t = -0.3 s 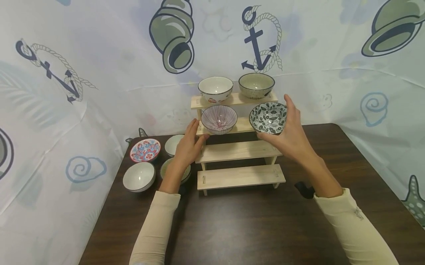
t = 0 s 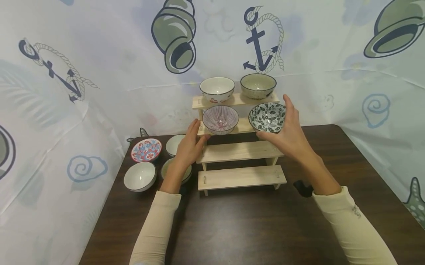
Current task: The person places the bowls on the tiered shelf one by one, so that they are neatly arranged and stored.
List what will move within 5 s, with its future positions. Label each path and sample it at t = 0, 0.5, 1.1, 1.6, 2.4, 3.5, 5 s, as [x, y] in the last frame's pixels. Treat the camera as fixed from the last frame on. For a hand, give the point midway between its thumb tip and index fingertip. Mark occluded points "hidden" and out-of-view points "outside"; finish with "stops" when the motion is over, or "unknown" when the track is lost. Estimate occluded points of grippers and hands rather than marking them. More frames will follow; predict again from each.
left hand: [199, 127] [199, 127] [199, 127] [199, 127] [200, 127] [200, 127] [178, 166]
right hand: [265, 113] [263, 112] [260, 112] [260, 112] [279, 132] [272, 142] [271, 143]

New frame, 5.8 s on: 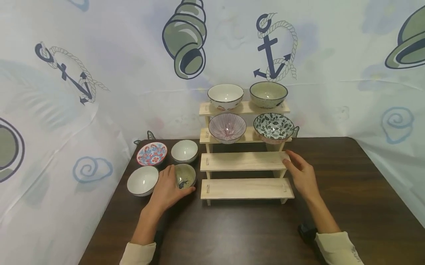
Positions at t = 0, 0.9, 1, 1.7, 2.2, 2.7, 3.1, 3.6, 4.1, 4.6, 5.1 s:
olive green bowl with blue fish: [181, 177] [174, 174] [174, 173] [173, 172] [176, 173] [177, 173] [181, 171] [188, 171] [196, 172] [203, 172] [210, 172]
left hand: [179, 176] [171, 173] [171, 172] [172, 172] [173, 174] [174, 173] [179, 172] [187, 172] [195, 173] [202, 173] [210, 173]

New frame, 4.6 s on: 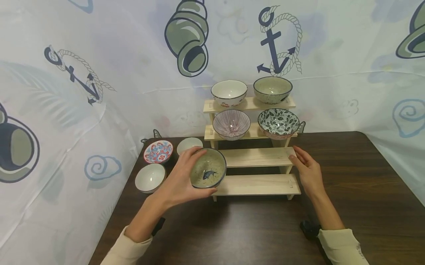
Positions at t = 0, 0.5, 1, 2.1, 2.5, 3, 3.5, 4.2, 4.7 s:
olive green bowl with blue fish: [207, 169] [214, 169] [223, 168] [243, 165] [248, 165] [254, 164] [261, 166] [269, 164] [273, 158]
left hand: [206, 170] [214, 170] [222, 170] [241, 167] [245, 167] [252, 166] [259, 168] [266, 165] [270, 159]

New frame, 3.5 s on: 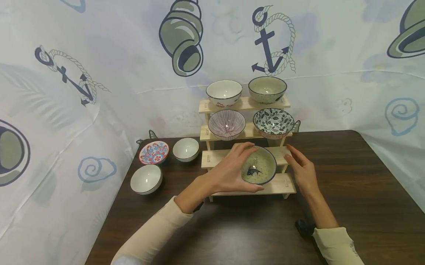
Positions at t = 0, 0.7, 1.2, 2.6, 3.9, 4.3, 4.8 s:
olive green bowl with blue fish: [257, 166] [265, 163] [268, 157] [275, 153] stops
left hand: [255, 167] [262, 165] [265, 158] [272, 155] [251, 161] [242, 165] [229, 166]

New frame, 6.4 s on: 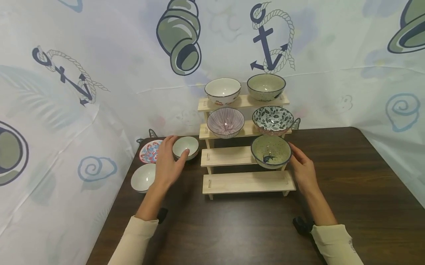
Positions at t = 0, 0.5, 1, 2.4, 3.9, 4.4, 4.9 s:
white bowl with dark rim: [185, 148] [185, 148] [185, 148] [187, 146] [180, 142] stops

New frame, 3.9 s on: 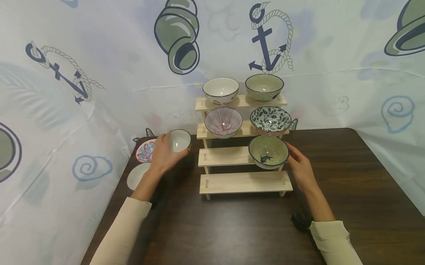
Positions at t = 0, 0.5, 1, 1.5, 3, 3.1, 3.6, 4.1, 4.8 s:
white bowl with dark rim: [177, 141] [174, 140] [175, 141] [176, 144] [179, 153] [181, 155] [187, 159] [197, 162] [210, 163]
left hand: [174, 141] [171, 140] [171, 140] [171, 141] [175, 150] [177, 151] [183, 156] [195, 160] [206, 161]

